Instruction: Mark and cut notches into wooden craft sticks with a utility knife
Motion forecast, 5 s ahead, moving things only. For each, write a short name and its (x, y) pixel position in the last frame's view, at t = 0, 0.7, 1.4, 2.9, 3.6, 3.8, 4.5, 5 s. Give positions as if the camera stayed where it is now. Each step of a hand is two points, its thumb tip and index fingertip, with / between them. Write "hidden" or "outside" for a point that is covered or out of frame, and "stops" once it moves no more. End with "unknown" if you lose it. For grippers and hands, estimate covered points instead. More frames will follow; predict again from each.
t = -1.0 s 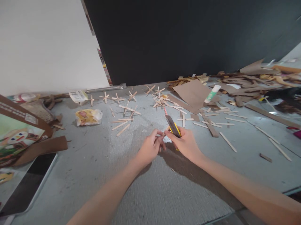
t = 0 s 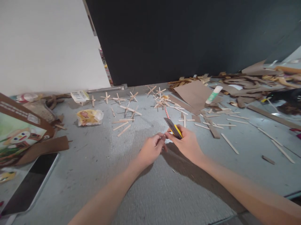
yellow and black utility knife: (174, 129) (173, 130) (173, 132) (176, 130) (172, 135) stops
wooden craft stick: (163, 136) (162, 137) (163, 137) (166, 134) (153, 124) (153, 124) (154, 123) (156, 124)
left hand: (165, 137)/(168, 143) (165, 138)/(167, 143) (166, 140)/(167, 146) (169, 139)/(162, 149) (155, 128)/(157, 135) (154, 127)/(157, 134) (154, 128)/(158, 133) (153, 131)/(156, 134)
right hand: (166, 132)/(169, 134) (167, 132)/(170, 137) (168, 133)/(169, 136) (167, 133)/(168, 136) (169, 133)/(168, 132) (168, 135)/(167, 134) (166, 135)/(162, 135) (167, 135)/(162, 135)

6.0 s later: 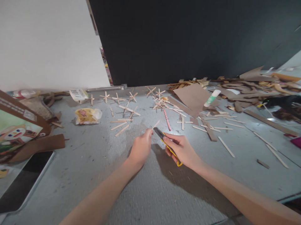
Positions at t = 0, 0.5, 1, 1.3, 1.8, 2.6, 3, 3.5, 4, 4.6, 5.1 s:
yellow and black utility knife: (168, 145) (167, 144) (168, 141) (168, 141) (171, 137) (175, 132) (176, 132) (176, 132) (180, 128) (178, 130) (175, 132)
wooden craft stick: (155, 126) (154, 126) (149, 123) (151, 124) (156, 128) (159, 136) (159, 135) (159, 135) (162, 129) (159, 129) (159, 127)
wooden craft stick: (122, 131) (122, 131) (122, 131) (122, 131) (122, 131) (122, 131) (122, 131) (127, 130) (130, 130) (157, 135) (158, 134)
left hand: (149, 134)/(153, 135) (150, 131)/(153, 135) (148, 126)/(151, 127) (150, 126)/(152, 126) (155, 131)/(156, 133) (160, 136)/(160, 142) (152, 130)/(152, 135) (122, 132)/(123, 128) (127, 135)/(130, 134) (161, 135)/(159, 142) (161, 135)/(159, 141)
right hand: (161, 137)/(162, 145) (161, 137)/(159, 143) (164, 134)/(161, 139) (164, 134)/(162, 139) (165, 133)/(163, 135) (166, 133)/(171, 140) (166, 132)/(174, 141) (166, 131)/(172, 139) (171, 126)/(174, 133) (168, 130)/(168, 134) (166, 133)/(166, 134)

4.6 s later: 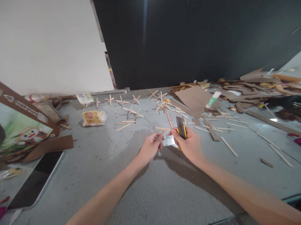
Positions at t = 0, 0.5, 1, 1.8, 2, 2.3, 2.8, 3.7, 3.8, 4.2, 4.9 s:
yellow and black utility knife: (182, 130) (178, 132) (175, 135) (174, 137) (174, 136) (177, 134) (177, 133) (180, 129) (184, 127) (170, 139) (184, 128)
wooden craft stick: (163, 129) (163, 128) (158, 133) (162, 142) (162, 141) (160, 139) (160, 141) (156, 135) (149, 135) (136, 134) (119, 132)
wooden craft stick: (162, 134) (162, 133) (160, 133) (164, 140) (165, 139) (165, 136) (165, 137) (167, 132) (169, 128) (158, 149) (146, 137)
left hand: (165, 134)/(163, 141) (165, 134)/(163, 141) (162, 133)/(162, 140) (167, 137)/(159, 139) (169, 139)/(158, 139) (168, 138)/(158, 137) (168, 140)/(162, 137) (162, 138)/(157, 134) (155, 136)/(152, 132) (129, 131)/(131, 125) (143, 145)/(148, 141)
right hand: (172, 129)/(172, 134) (170, 133)/(169, 134) (166, 137)/(165, 138) (163, 136)/(171, 143) (164, 135)/(170, 142) (167, 132)/(174, 139) (167, 132)/(170, 134) (171, 127)/(177, 136) (174, 124)/(180, 133) (159, 138)/(163, 141) (181, 128)/(180, 125)

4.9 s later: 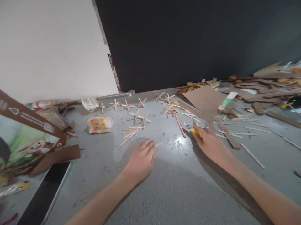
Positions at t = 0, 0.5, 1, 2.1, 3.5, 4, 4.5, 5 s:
pink pencil: (180, 125) (180, 125) (177, 129) (170, 144) stops
wooden craft stick: (157, 146) (149, 143) (147, 142) (149, 143) stops
left hand: (153, 153)/(158, 148) (142, 142)/(147, 140) (144, 142)/(147, 140) (149, 148)/(152, 140) (149, 152)/(152, 139) stops
right hand: (194, 134)/(192, 129) (177, 123)/(174, 117) (174, 122)/(171, 125) (160, 141)/(153, 145) (160, 145)/(156, 148) stops

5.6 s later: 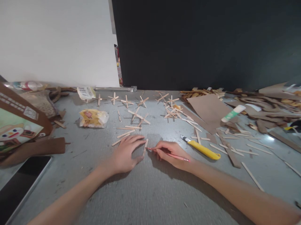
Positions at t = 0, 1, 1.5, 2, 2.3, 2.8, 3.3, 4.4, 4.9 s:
left hand: (143, 156)/(147, 143) (143, 156)/(147, 143) (142, 156)/(148, 145) (142, 156)/(148, 142) (142, 156)/(148, 143) (142, 156)/(148, 143) (142, 156)/(149, 143) (145, 157)/(148, 141) (140, 148)/(145, 149)
right hand: (156, 151)/(153, 155) (156, 153)/(152, 156) (155, 153)/(152, 156) (156, 152)/(154, 156) (156, 152)/(154, 156) (156, 152)/(153, 155) (156, 152)/(153, 155) (155, 153)/(153, 157) (159, 144)/(152, 143)

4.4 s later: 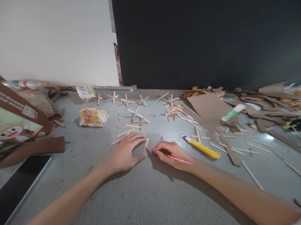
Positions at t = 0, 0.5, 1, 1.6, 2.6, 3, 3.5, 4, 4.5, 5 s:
pink pencil: (169, 156) (173, 151) (173, 149) (171, 154) (168, 158) stops
wooden craft stick: (146, 146) (147, 145) (144, 152) (146, 149) stops
left hand: (145, 156)/(148, 140) (140, 147)/(145, 148) (144, 174)/(152, 158) (147, 168)/(153, 155) stops
right hand: (155, 152)/(153, 156) (159, 144)/(152, 142) (161, 142)/(153, 142) (159, 149)/(151, 148) (156, 153)/(151, 155) (156, 155)/(151, 156) stops

